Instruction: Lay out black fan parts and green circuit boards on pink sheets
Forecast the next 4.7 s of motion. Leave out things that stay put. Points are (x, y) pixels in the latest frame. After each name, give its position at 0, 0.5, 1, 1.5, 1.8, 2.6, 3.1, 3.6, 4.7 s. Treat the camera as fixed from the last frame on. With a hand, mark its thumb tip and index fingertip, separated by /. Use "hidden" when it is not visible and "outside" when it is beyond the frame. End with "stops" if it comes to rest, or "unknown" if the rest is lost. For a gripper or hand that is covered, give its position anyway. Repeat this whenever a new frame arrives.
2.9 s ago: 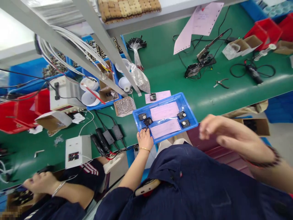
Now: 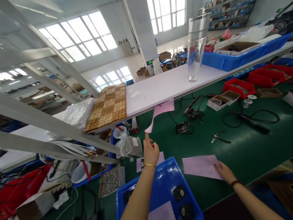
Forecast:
pink paper slip: (202, 167) (197, 167) stops
large pink handwritten sheet: (160, 111) (160, 111) (154, 111) (156, 111) (156, 111) (157, 109) (158, 109) (158, 109) (156, 110)
left hand: (154, 142)/(148, 130) (162, 137)/(147, 127) (140, 122)/(141, 123) (139, 120)/(140, 122) (138, 119)/(140, 122) (140, 117)/(140, 117) (143, 115)/(145, 120) (144, 114)/(147, 119) (150, 112)/(154, 118)

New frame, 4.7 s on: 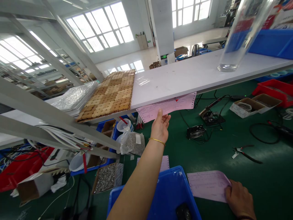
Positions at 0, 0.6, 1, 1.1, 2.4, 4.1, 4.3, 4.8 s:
large pink handwritten sheet: (166, 106) (165, 106) (165, 107) (165, 107) (180, 104) stops
left hand: (160, 107)/(164, 115) (165, 105)/(168, 113) (168, 105)/(171, 112) (169, 106)/(172, 112) outside unknown
right hand: (228, 183)/(228, 183) (226, 183)/(226, 184) (227, 183)/(226, 183) (227, 183)/(226, 183) (231, 178)/(229, 179) (235, 175)/(237, 173) (234, 192)/(231, 187) outside

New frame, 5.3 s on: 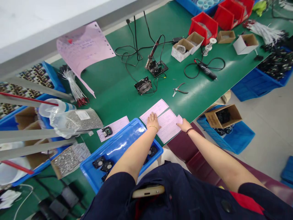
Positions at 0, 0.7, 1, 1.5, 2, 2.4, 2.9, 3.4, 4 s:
black-handled cutting pliers: (179, 90) (179, 90) (179, 90) (180, 93) (167, 106) stops
left hand: (160, 127)/(155, 114) (160, 124)/(154, 111) (160, 124)/(154, 113) (160, 121)/(158, 112) (160, 121)/(157, 111) (159, 139)/(160, 129) (150, 159)/(151, 150) (139, 169)/(138, 162) (149, 156)/(144, 151)
right hand: (178, 124)/(180, 122) (172, 129)/(169, 124) (184, 101)/(184, 96) (180, 100)/(181, 99) (170, 107)/(171, 105) (177, 96)/(176, 95) (182, 120)/(183, 120) (163, 137)/(159, 135) (148, 144)/(145, 140)

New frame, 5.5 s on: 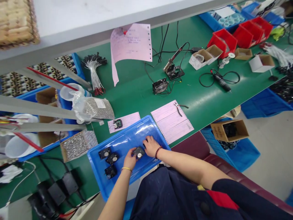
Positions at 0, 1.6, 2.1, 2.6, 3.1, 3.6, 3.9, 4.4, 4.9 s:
black fan part: hidden hidden (147, 144) (163, 113) (154, 113) (154, 108) stops
black fan part: (139, 153) (138, 149) (138, 149) (138, 149) (138, 149) (138, 149) (138, 149) (142, 151) (145, 156)
right hand: (145, 149)/(143, 142) (145, 156)/(141, 146) (145, 153)/(143, 138) (162, 118)/(162, 108) (154, 118)/(153, 108) (160, 110)/(152, 106) (160, 112)/(153, 104) (180, 135)/(178, 130) (157, 156)/(155, 148)

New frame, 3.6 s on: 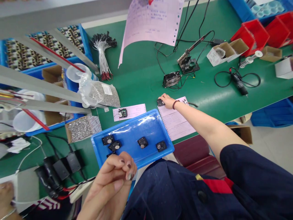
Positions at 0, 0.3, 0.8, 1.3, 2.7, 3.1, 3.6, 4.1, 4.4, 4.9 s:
black fan part: (115, 146) (115, 146) (115, 146) (115, 146) (115, 142) (116, 143) (117, 142) stops
black fan part: (108, 140) (108, 140) (108, 140) (108, 140) (110, 137) (114, 139) hidden hidden hidden hidden
black fan part: (142, 142) (142, 142) (143, 143) (147, 148) (164, 151) (164, 151) (167, 150) (169, 151) (169, 149) (186, 129)
left hand: (122, 179)/(119, 170) (120, 174)/(119, 164) (143, 150)/(138, 138) (149, 153)/(145, 143) (119, 142)/(109, 138) (117, 147)/(111, 135) (120, 145)/(116, 139) (123, 142)/(108, 142) (122, 139)/(108, 142) (122, 141)/(110, 140)
right hand: (166, 104)/(158, 100) (166, 106)/(160, 98) (184, 133)/(182, 127) (159, 150)/(157, 142) (164, 149)/(162, 145) (164, 149)/(162, 145) (167, 149)/(164, 145) (168, 149)/(166, 145) (169, 147)/(169, 142) (187, 129)/(188, 125)

